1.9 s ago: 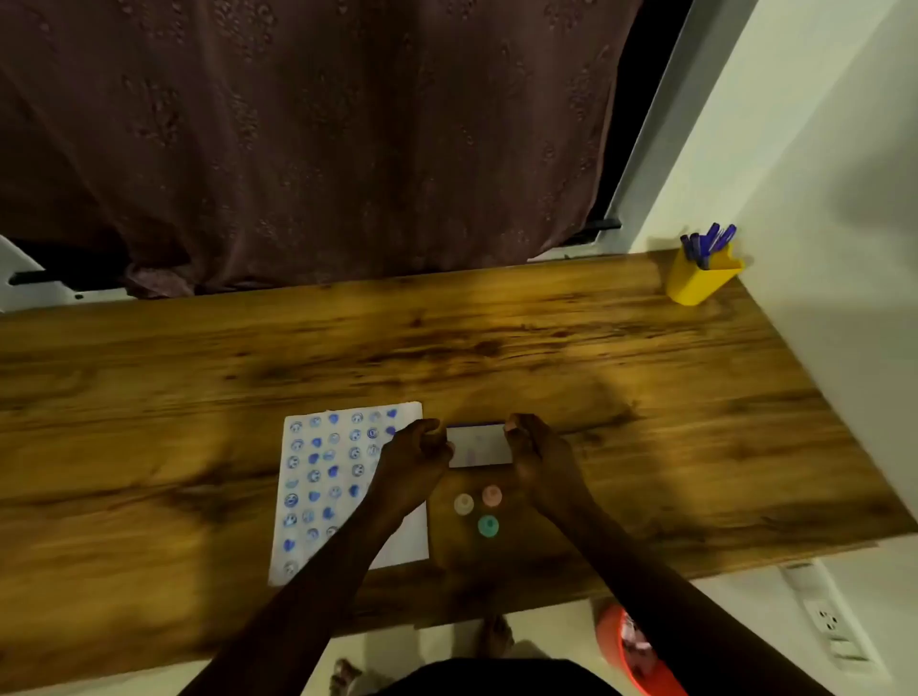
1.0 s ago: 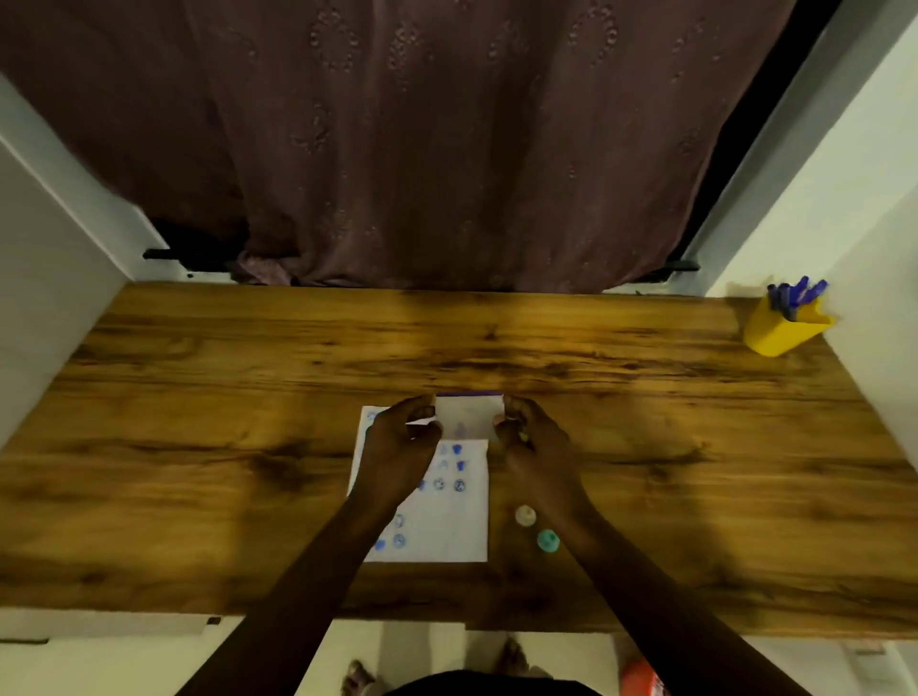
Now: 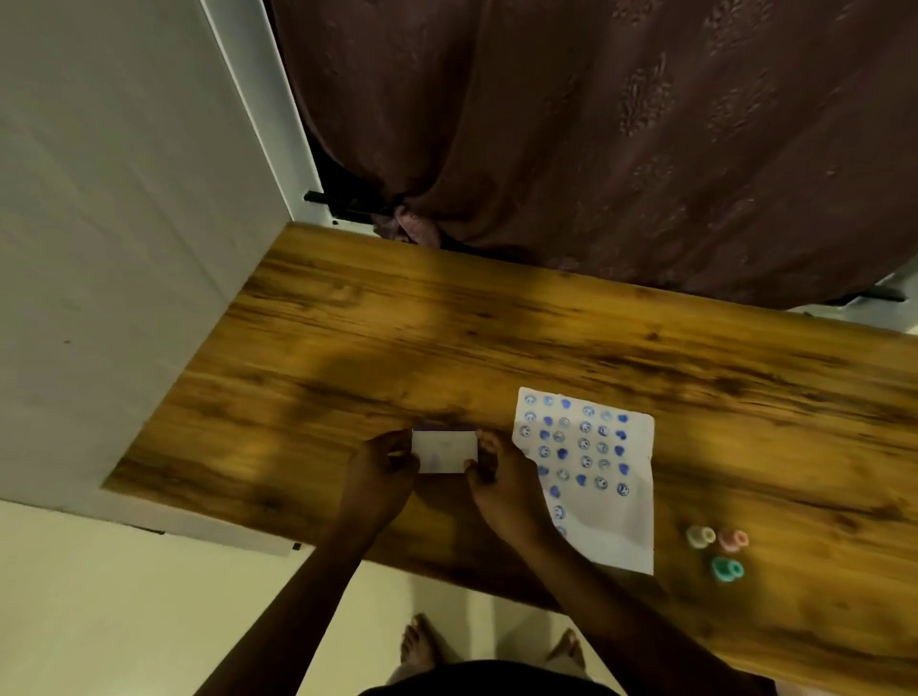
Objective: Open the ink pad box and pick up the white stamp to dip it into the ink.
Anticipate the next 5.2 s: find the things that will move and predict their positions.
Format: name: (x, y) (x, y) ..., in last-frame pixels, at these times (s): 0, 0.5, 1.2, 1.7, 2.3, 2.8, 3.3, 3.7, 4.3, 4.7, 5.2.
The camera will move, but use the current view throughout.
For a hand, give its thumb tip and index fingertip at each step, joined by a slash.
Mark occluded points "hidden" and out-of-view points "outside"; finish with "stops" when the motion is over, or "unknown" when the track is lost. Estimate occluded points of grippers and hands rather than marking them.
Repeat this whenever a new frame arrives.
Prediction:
small white stamp: (700, 537) (700, 537) (700, 537) (700, 537) (700, 537) (700, 537) (700, 537) (699, 537) (694, 501) (674, 482) (585, 455)
white stamp cap: hidden hidden hidden hidden hidden hidden hidden hidden hidden (683, 483) (545, 447)
left hand: (412, 459)/(414, 440) (437, 480)/(443, 434) (437, 459)/(444, 430) (431, 412)/(448, 404) (433, 409)/(437, 387) (452, 404)/(455, 379) (610, 488)/(609, 472) (675, 519)/(671, 503) (682, 520)/(722, 496) (675, 496)/(697, 464) (550, 461)/(547, 444)
right hand: (466, 460)/(475, 430) (474, 472)/(483, 431) (474, 465)/(489, 423) (482, 463)/(483, 435) (478, 464)/(481, 433) (501, 461)/(504, 428) (640, 493)/(637, 464) (712, 532)/(704, 496) (721, 511)/(716, 497) (704, 480)/(695, 481) (596, 461)/(591, 439)

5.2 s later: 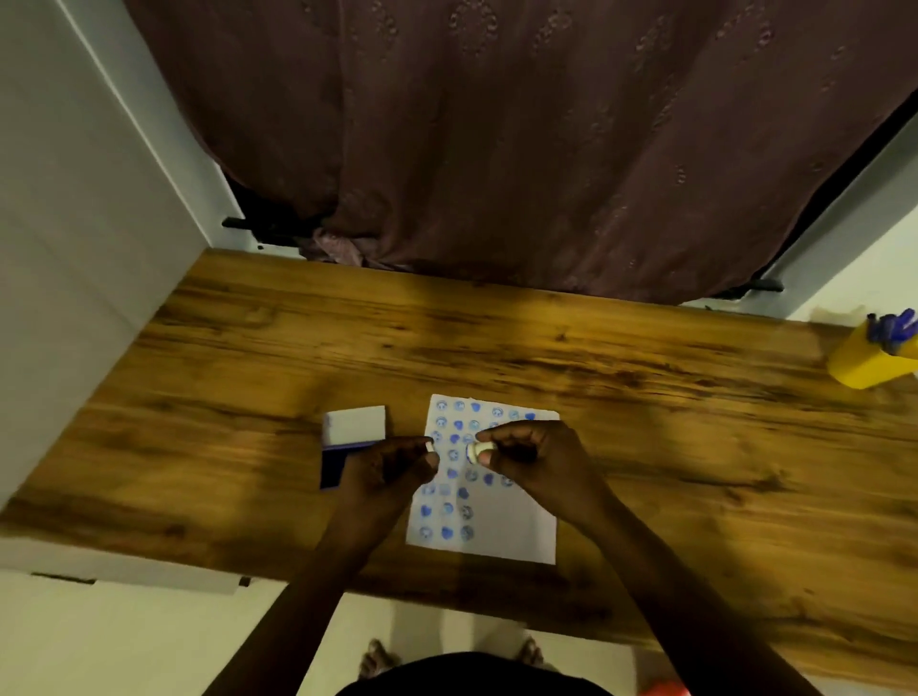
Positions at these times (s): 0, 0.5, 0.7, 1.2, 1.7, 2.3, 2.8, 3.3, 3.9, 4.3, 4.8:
small white stamp: (479, 452) (370, 456) (371, 463) (371, 465) (380, 455) (490, 492) (483, 493) (492, 486) (503, 484) (524, 487) (600, 415)
white stamp cap: (430, 446) (289, 458) (280, 462) (303, 460) (342, 464) (390, 478) (383, 479) (412, 478) (484, 483) (513, 484) hidden
left hand: (435, 460)/(434, 444) (297, 470)/(296, 458) (284, 473)/(281, 460) (307, 471)/(307, 455) (345, 477)/(344, 457) (394, 493)/(386, 472) (387, 492)/(380, 469) (419, 493)/(414, 481) (484, 492)/(493, 462) (511, 493)/(523, 465) (528, 481)/(530, 464)
right hand: (480, 456)/(477, 436) (366, 454)/(365, 449) (368, 458)/(365, 453) (368, 461)/(364, 448) (381, 455)/(375, 445) (485, 495)/(490, 486) (477, 498)/(482, 482) (483, 489)/(488, 477) (508, 492)/(508, 467) (534, 491)/(529, 475) (600, 420)/(605, 412)

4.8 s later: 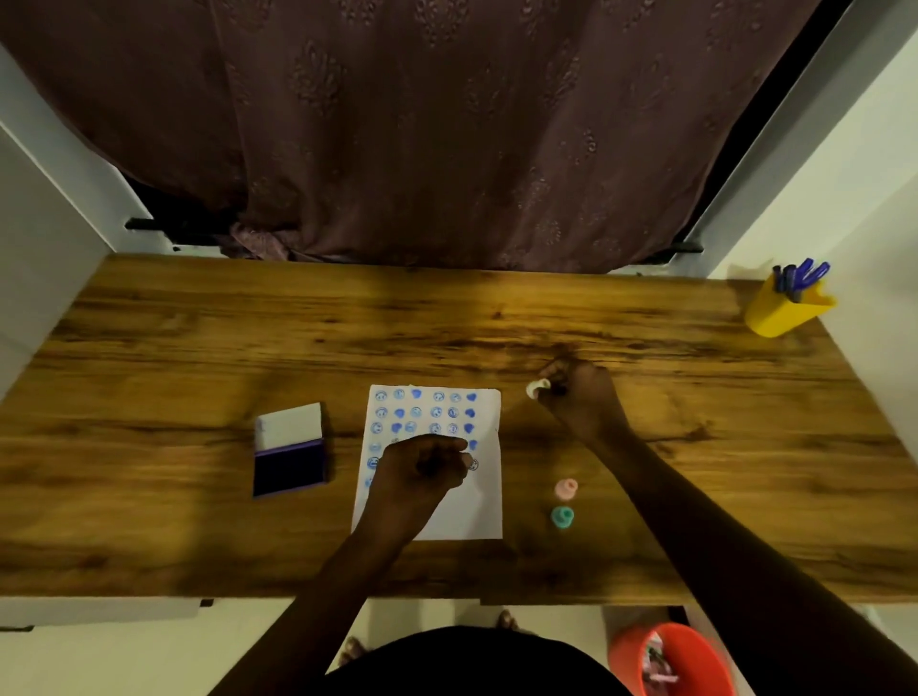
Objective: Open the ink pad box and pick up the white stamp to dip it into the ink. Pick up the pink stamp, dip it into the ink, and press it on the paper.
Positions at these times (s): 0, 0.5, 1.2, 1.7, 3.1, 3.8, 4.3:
small pink stamp: (565, 488) (565, 488) (533, 473) (508, 461) (322, 459) (314, 470) (309, 462)
left hand: (465, 460)/(465, 444) (464, 466)/(467, 452) (498, 472)/(502, 460) (490, 467)/(496, 439) (248, 488)/(248, 470) (237, 494)/(238, 477) (253, 485)/(255, 468)
right hand: (536, 393)/(540, 384) (539, 392)/(536, 380) (559, 482)/(569, 470) (520, 450)/(519, 446) (312, 460)/(308, 456) (301, 469)/(302, 461) (301, 461)/(298, 452)

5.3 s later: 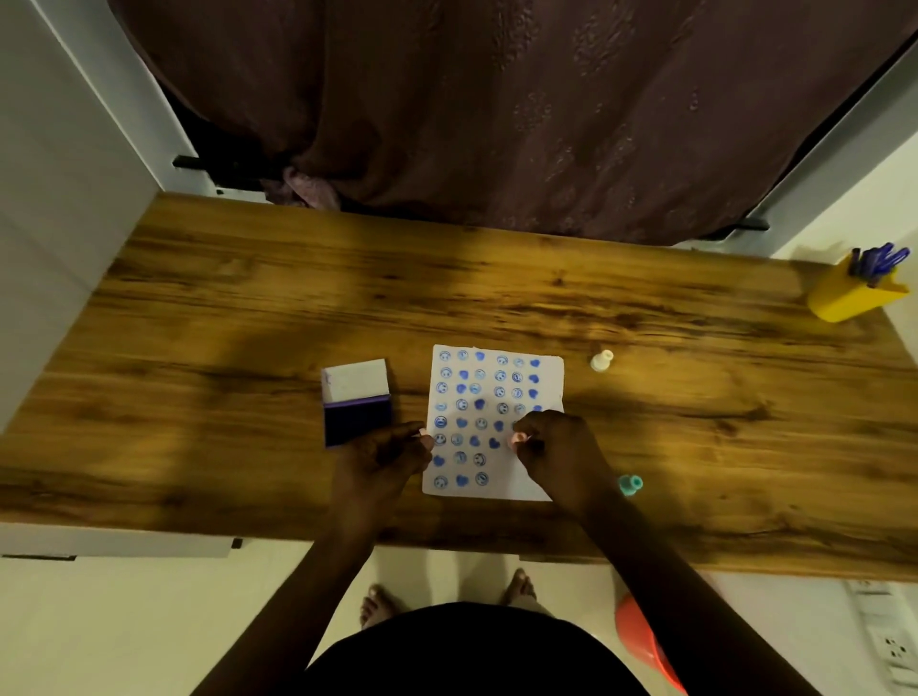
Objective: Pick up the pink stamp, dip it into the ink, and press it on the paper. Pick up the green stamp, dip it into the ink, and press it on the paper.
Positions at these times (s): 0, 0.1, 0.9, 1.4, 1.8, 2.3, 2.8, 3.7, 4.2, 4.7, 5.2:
small pink stamp: (518, 438) (518, 440) (534, 420) (549, 435) (559, 437) (602, 406) (631, 363) stops
small green stamp: (630, 485) (630, 485) (630, 485) (630, 485) (630, 485) (630, 485) (630, 485) (630, 485) (634, 480) (566, 443) (469, 419)
pink stamp cap: (422, 432) (419, 432) (451, 433) (529, 437) (549, 434) hidden hidden hidden hidden hidden hidden
green stamp cap: hidden hidden hidden hidden hidden hidden hidden hidden hidden (557, 439) (426, 421)
left hand: (428, 448)/(422, 429) (426, 447)/(420, 428) (456, 449)/(452, 431) (530, 449)/(538, 418) (548, 446)/(559, 414) (575, 438)/(572, 407) (563, 442)/(570, 420) (565, 446)/(575, 429) (565, 454)/(570, 437) (550, 448)/(560, 419) (428, 432)/(426, 416)
right hand: (515, 440)/(515, 431) (516, 441)/(515, 430) (529, 421)/(537, 415) (557, 440)/(554, 419) (568, 444)/(564, 423) (609, 407)/(610, 391) (633, 362)/(630, 358) (627, 468)/(635, 453) (631, 478)/(631, 467) (575, 423)/(568, 440) (474, 422)/(471, 406)

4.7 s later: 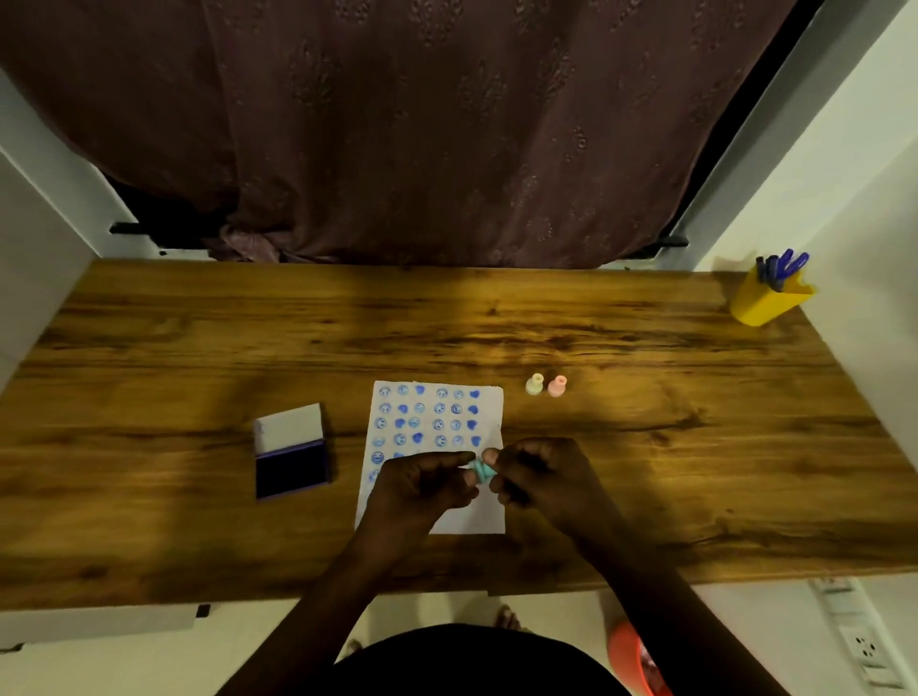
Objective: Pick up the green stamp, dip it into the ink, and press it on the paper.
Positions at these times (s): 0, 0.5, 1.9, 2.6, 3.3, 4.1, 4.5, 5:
small green stamp: (483, 471) (379, 457) (293, 467) (472, 466) (464, 475) (491, 430) (481, 475) (491, 477)
green stamp cap: (473, 468) (343, 463) (251, 474) (364, 466) (370, 459) (385, 459) (451, 473) (480, 475)
left hand: (468, 477)/(472, 447) (345, 474)/(344, 458) (250, 487)/(254, 470) (367, 475)/(362, 462) (369, 471)/(370, 459) (384, 469)/(385, 453) (447, 487)/(452, 463) (470, 485)/(483, 461)
right hand: (489, 450)/(487, 468) (392, 459)/(389, 443) (305, 467)/(297, 448) (475, 471)/(481, 456) (465, 476)/(467, 460) (487, 436)/(497, 424) (483, 482)/(483, 462) (496, 482)/(492, 461)

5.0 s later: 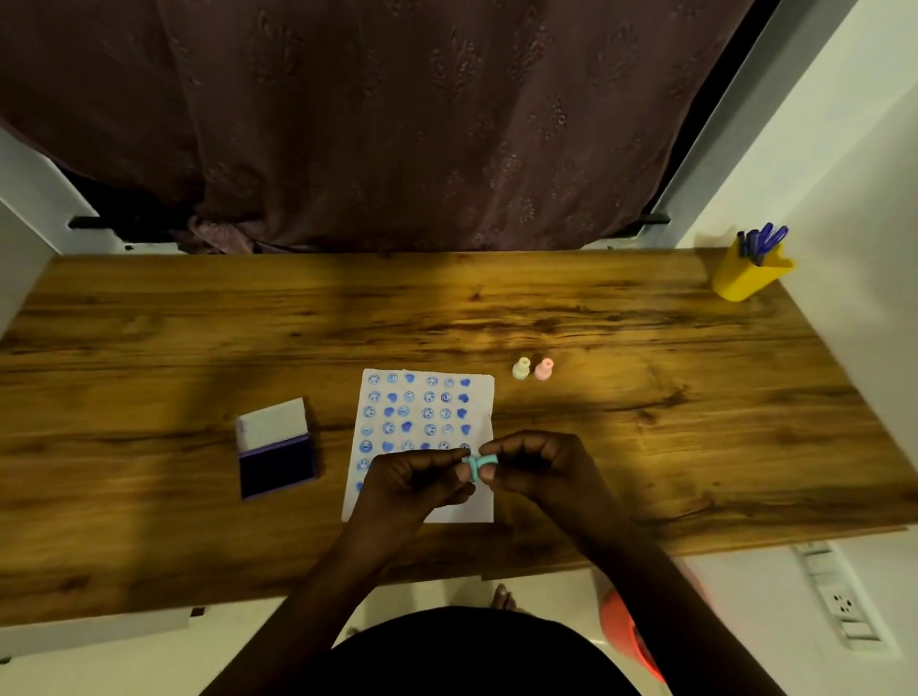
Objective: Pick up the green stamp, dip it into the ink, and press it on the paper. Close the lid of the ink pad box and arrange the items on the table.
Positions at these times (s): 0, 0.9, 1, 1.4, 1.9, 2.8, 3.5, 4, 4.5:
ink pad box with white lid: (275, 448) (275, 448) (275, 448) (275, 448) (275, 448) (276, 446) (277, 449) (276, 459) (275, 474)
small green stamp: (480, 465) (541, 389) (539, 388) (537, 387) (533, 389) (525, 391) stops
left hand: (460, 474)/(472, 449) (458, 473)/(451, 450) (454, 474)/(446, 452) (446, 470)/(442, 452) (395, 460)/(393, 442) (212, 451)/(219, 438) (209, 434)/(233, 436) (197, 443)/(226, 439) (218, 463)/(228, 468)
right hand: (485, 469)/(482, 449) (544, 392)/(543, 367) (542, 393)/(540, 368) (540, 394)/(538, 369) (503, 402)/(501, 391) (312, 419)/(309, 413) (309, 424)/(304, 415) (308, 401)/(309, 427) (293, 446)/(301, 446)

